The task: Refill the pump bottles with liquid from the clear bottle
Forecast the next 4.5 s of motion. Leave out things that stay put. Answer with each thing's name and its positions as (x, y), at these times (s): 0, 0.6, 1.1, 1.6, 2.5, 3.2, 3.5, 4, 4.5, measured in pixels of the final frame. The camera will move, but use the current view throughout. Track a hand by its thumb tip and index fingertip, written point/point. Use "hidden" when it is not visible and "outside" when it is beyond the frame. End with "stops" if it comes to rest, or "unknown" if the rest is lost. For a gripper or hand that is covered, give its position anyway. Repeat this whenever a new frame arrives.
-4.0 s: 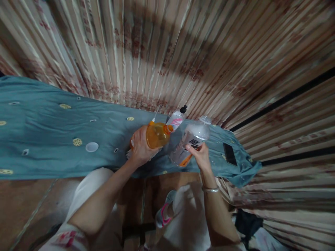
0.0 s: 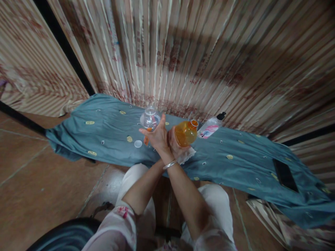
orange translucent bottle: hidden hidden (182, 133) (178, 133) (164, 147) (178, 176) (181, 171) (180, 145) (180, 129)
white tissue: (186, 155) (186, 155) (186, 155) (182, 156) (193, 167) (202, 196) (221, 187) (221, 157) (204, 137)
right hand: (140, 129)/(163, 113) (140, 131)/(164, 113) (191, 149)/(197, 143) (180, 147)/(182, 143) (184, 161)/(178, 160) (195, 185)/(181, 176) (203, 182)/(194, 165) (198, 157)/(198, 141) (188, 138)/(191, 129)

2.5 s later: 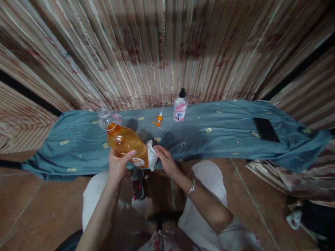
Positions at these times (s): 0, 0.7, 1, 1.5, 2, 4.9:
orange translucent bottle: (127, 145) (141, 167) (147, 162) (140, 138) (141, 123) (140, 129)
white tissue: (152, 155) (164, 178) (166, 165) (157, 138) (155, 123) (148, 166)
left hand: (136, 149)/(125, 141) (151, 173)/(137, 161) (158, 170)/(144, 158) (153, 146)/(141, 138) (148, 128)/(140, 124) (144, 134)/(134, 125)
right hand: (152, 151)/(150, 152) (166, 170)/(157, 166) (164, 165)/(160, 152) (154, 144)/(155, 128) (151, 128)/(156, 119) (142, 145)/(137, 145)

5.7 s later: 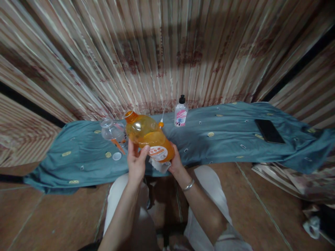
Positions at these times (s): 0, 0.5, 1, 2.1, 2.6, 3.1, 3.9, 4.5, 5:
orange translucent bottle: (149, 137) (138, 142) (137, 143) (151, 141) (151, 141) (152, 141) (155, 140) stops
white tissue: (160, 165) hidden hidden hidden hidden (166, 148) stops
orange pump head with tube: (161, 125) (161, 125) (161, 125) (161, 125) (160, 123) (159, 122) (225, 108) (236, 78) (152, 112)
left hand: (150, 146)/(138, 133) (155, 148)/(130, 138) (150, 147)/(130, 140) (160, 147)/(141, 135) (161, 149)/(143, 136) (161, 149)/(143, 136) (163, 150)/(145, 135) stops

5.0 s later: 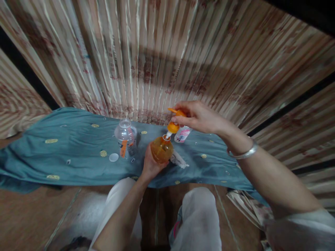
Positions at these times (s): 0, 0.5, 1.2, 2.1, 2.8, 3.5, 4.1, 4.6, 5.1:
orange pump head with tube: (174, 125) (167, 134) stops
right hand: (171, 121)/(173, 118) (163, 131)/(166, 126) (164, 145)/(165, 141) (161, 146)/(163, 137) (162, 143)/(163, 139) (164, 141)/(162, 138) (162, 143)/(165, 139) (158, 143)/(166, 137) (161, 143)/(164, 140)

